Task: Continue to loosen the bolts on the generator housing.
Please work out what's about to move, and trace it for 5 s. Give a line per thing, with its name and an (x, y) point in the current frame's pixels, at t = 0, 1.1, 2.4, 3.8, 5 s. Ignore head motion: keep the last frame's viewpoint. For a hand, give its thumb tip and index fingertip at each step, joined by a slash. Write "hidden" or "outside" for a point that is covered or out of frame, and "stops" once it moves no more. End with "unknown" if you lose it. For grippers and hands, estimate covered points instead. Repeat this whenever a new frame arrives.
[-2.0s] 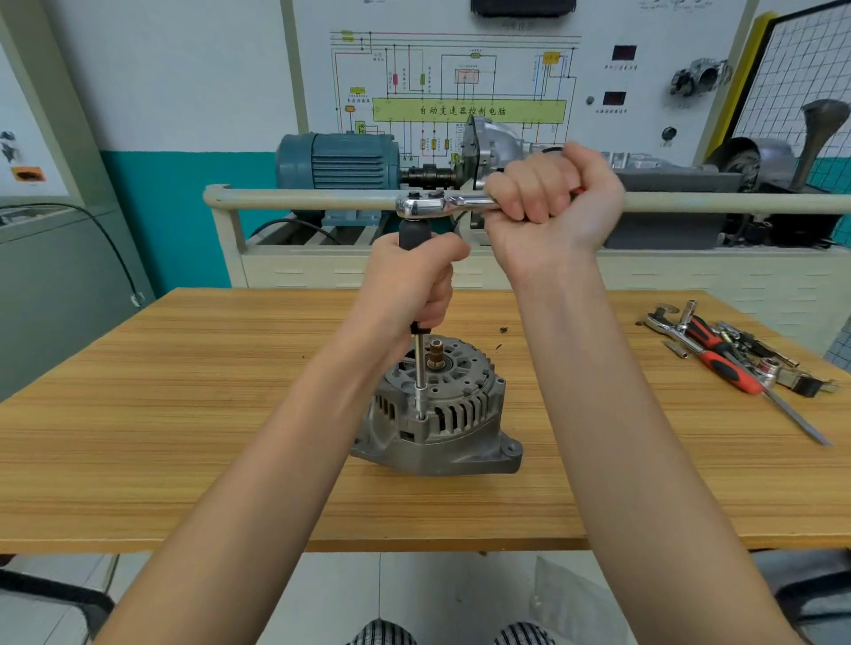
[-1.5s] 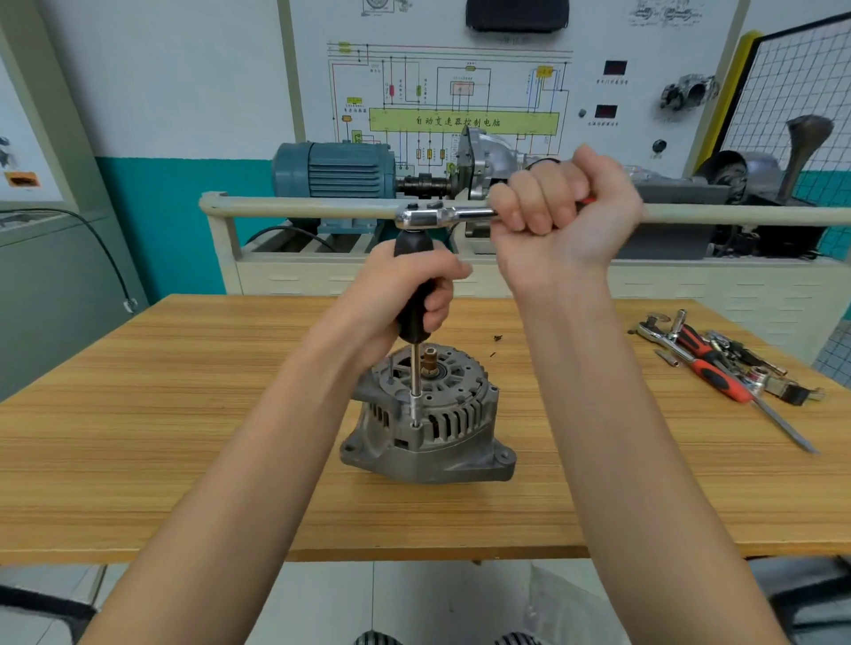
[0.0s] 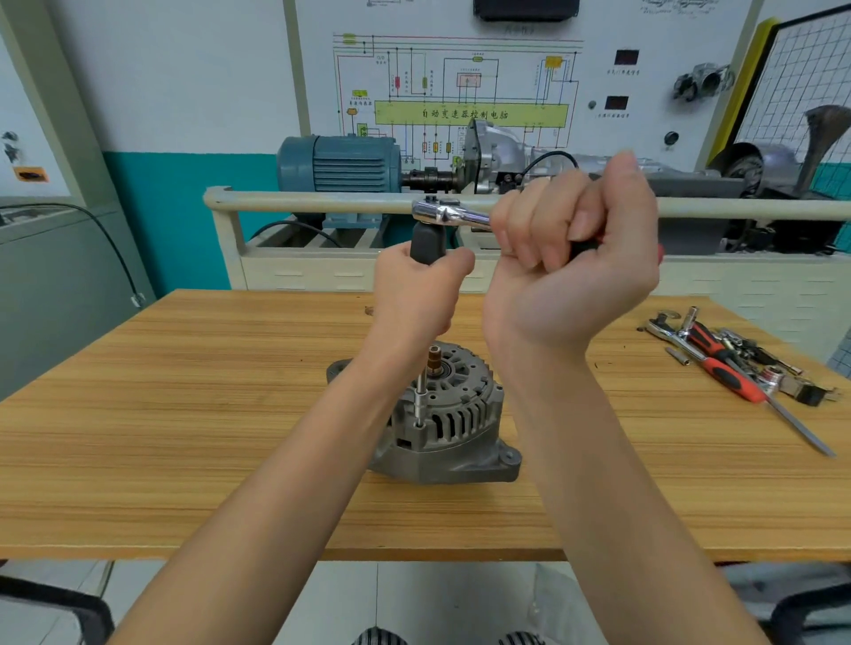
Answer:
ratchet wrench with red and black handle: (505, 226) (521, 216) (492, 209) (510, 216) (486, 204)
left hand: (458, 274)/(438, 272) (477, 278)/(445, 280) (488, 276)/(435, 292) (464, 262)/(438, 270) (492, 268)/(446, 284)
right hand: (588, 155)/(596, 215) (602, 147)/(604, 229) (539, 168)/(565, 214) (588, 141)/(601, 218) (525, 154)/(559, 198)

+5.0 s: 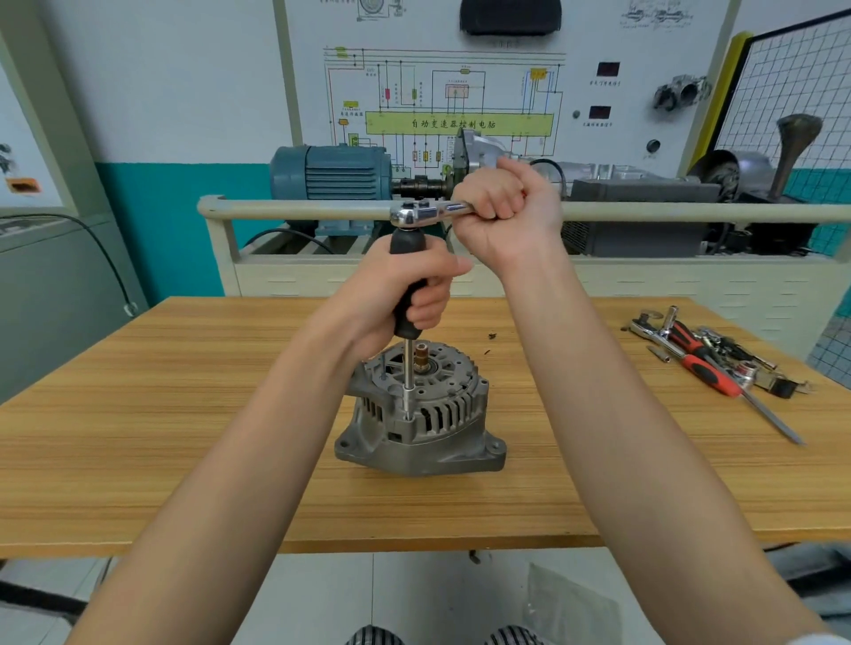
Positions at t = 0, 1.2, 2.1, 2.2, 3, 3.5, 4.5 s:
ratchet wrench with red and black handle: (465, 209) (480, 212) (483, 215) (486, 225) (482, 216) (475, 209) (476, 209)
left hand: (470, 266)/(428, 282) (440, 256)/(413, 265) (440, 262)/(418, 269) (445, 261)/(427, 264) (444, 255)/(419, 265) (476, 276)/(429, 290) (472, 267)/(426, 285)
right hand: (501, 162)/(530, 202) (536, 160)/(552, 205) (537, 165)/(558, 210) (556, 167)/(561, 235) (547, 153)/(562, 207) (511, 166)/(541, 206) (511, 166)/(540, 205)

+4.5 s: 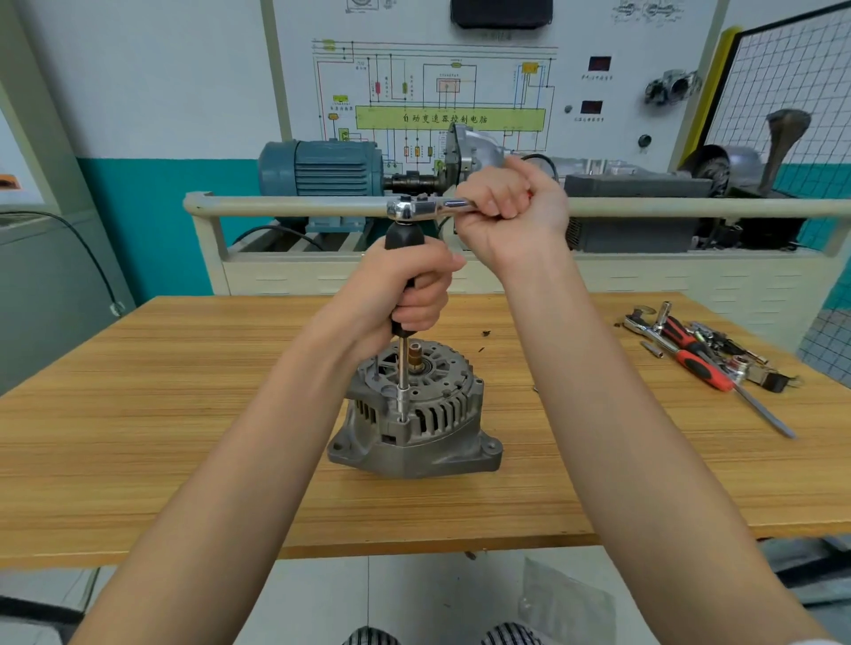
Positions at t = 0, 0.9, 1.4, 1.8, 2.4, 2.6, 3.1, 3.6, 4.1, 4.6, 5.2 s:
ratchet wrench with red and black handle: (469, 205) (464, 204) (476, 215) (458, 199) (486, 207) (470, 201) (478, 212) (463, 204) (484, 212) (461, 203) (476, 198)
left hand: (466, 265)/(419, 284) (463, 272)/(409, 285) (441, 267)/(419, 268) (453, 262)/(397, 280) (458, 271)/(420, 276) (471, 277)/(416, 291) (437, 261)/(416, 267) (466, 265)/(409, 285) (445, 263)/(422, 269) (455, 269)/(400, 281) (460, 267)/(416, 278)
right hand: (505, 161)/(535, 201) (500, 159)/(529, 196) (546, 144)/(560, 204) (497, 153)/(526, 187) (552, 142)/(566, 196) (502, 156)/(535, 190) (550, 147)/(555, 224) (496, 162)/(525, 201) (559, 147)/(563, 224) (502, 160)/(549, 159) (529, 142)/(554, 180)

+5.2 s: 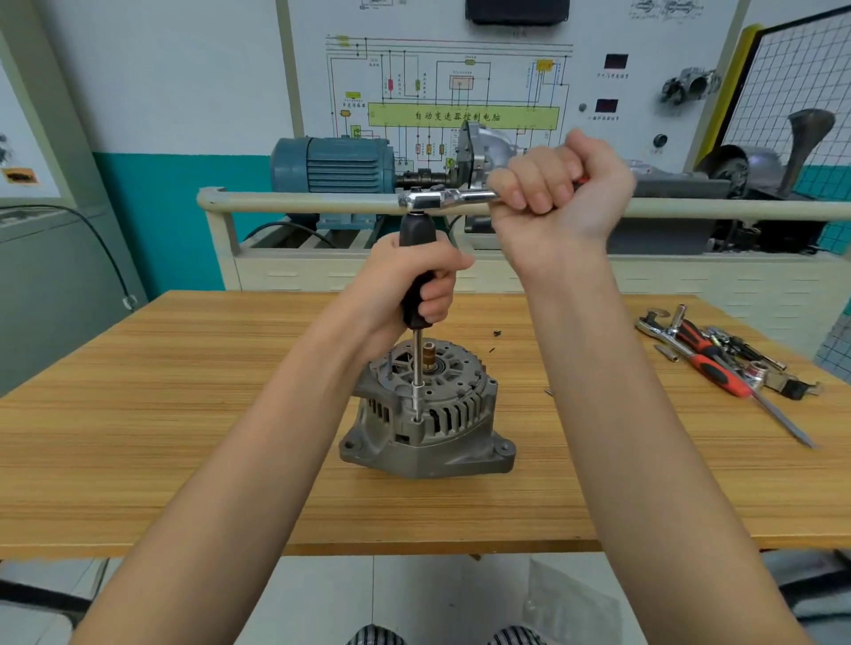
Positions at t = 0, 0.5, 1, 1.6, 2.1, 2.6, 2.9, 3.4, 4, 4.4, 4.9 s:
ratchet wrench with red and black handle: (497, 195) (500, 203) (492, 200) (510, 203) (475, 199) (516, 201) (475, 200) (508, 196) (513, 200) (471, 198) (528, 208)
left hand: (479, 266)/(435, 276) (458, 267)/(431, 271) (482, 265)/(442, 280) (455, 254)/(435, 260) (482, 267)/(430, 280) (476, 273)/(438, 275) (480, 270)/(430, 282) (476, 270)/(440, 271) (462, 260)/(439, 265) (479, 271)/(436, 281) (463, 272)/(439, 276)
right hand: (553, 139)/(580, 179) (567, 142)/(584, 198) (540, 148)/(573, 187) (551, 136)/(546, 195) (497, 148)/(523, 192) (550, 142)/(557, 189) (496, 152)/(525, 190) (535, 143)/(552, 183) (535, 149)/(551, 190) (486, 150)/(520, 184) (562, 149)/(568, 203)

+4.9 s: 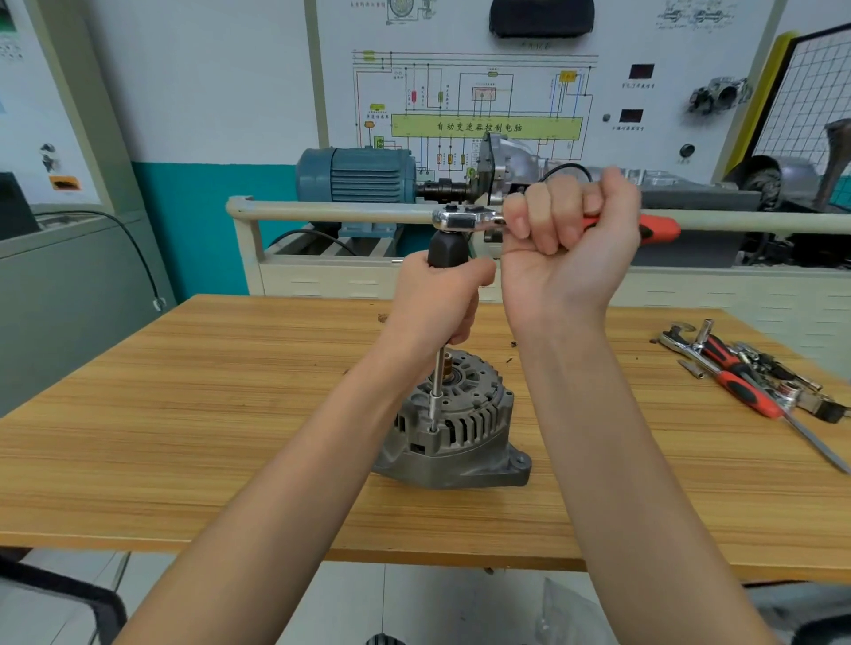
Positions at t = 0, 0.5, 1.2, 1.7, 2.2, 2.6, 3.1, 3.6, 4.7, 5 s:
ratchet wrench with red and black handle: (548, 223) (492, 213) (508, 209) (536, 218) (493, 212) (526, 218) (513, 215) (524, 208) (517, 215) (529, 210)
left hand: (481, 285)/(457, 288) (508, 294)/(460, 301) (489, 273)/(462, 278) (476, 260)/(457, 265) (502, 262)/(454, 277) (467, 260)/(442, 264) (495, 260)/(450, 271) (481, 260)/(446, 268) (496, 262)/(452, 280) (472, 261)/(450, 261)
right hand: (584, 165)/(589, 219) (494, 167)/(535, 201) (529, 166)/(554, 199) (577, 142)/(582, 211) (521, 158)/(546, 208) (584, 142)/(571, 219) (559, 155)/(569, 192) (595, 129)/(612, 194) (561, 164)/(592, 206) (591, 143)/(618, 197)

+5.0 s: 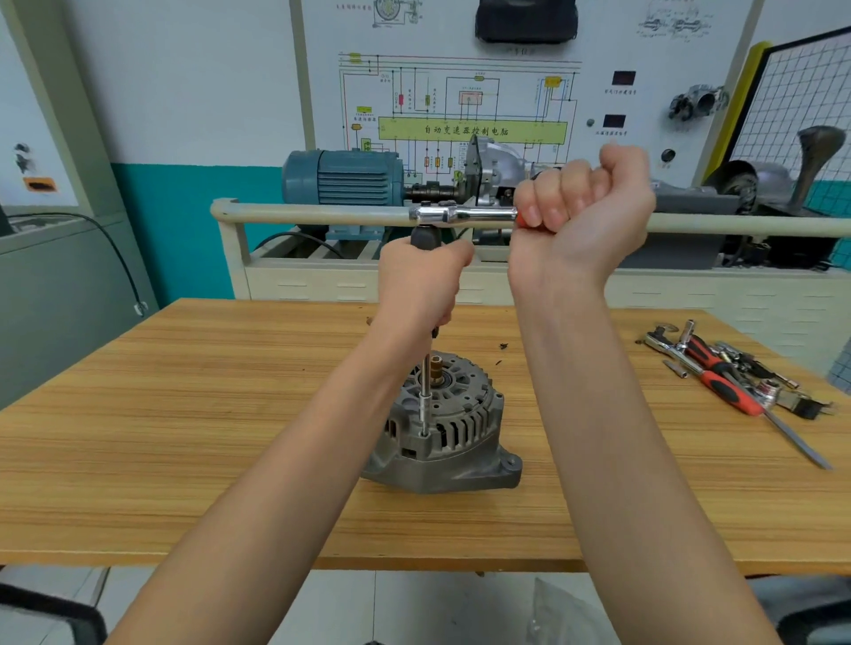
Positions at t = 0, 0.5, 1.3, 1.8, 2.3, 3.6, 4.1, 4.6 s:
left hand: (462, 264)/(440, 265) (489, 273)/(451, 289) (485, 272)/(449, 284) (461, 265)/(436, 276) (497, 284)/(460, 296) (461, 267)/(441, 272) (501, 272)/(446, 288) (466, 270)/(445, 279)
right hand: (578, 148)/(605, 202) (547, 163)/(583, 211) (568, 153)/(604, 204) (573, 155)/(605, 209) (548, 163)/(585, 211) (594, 152)/(610, 224) (547, 175)/(583, 216) (589, 146)/(594, 206)

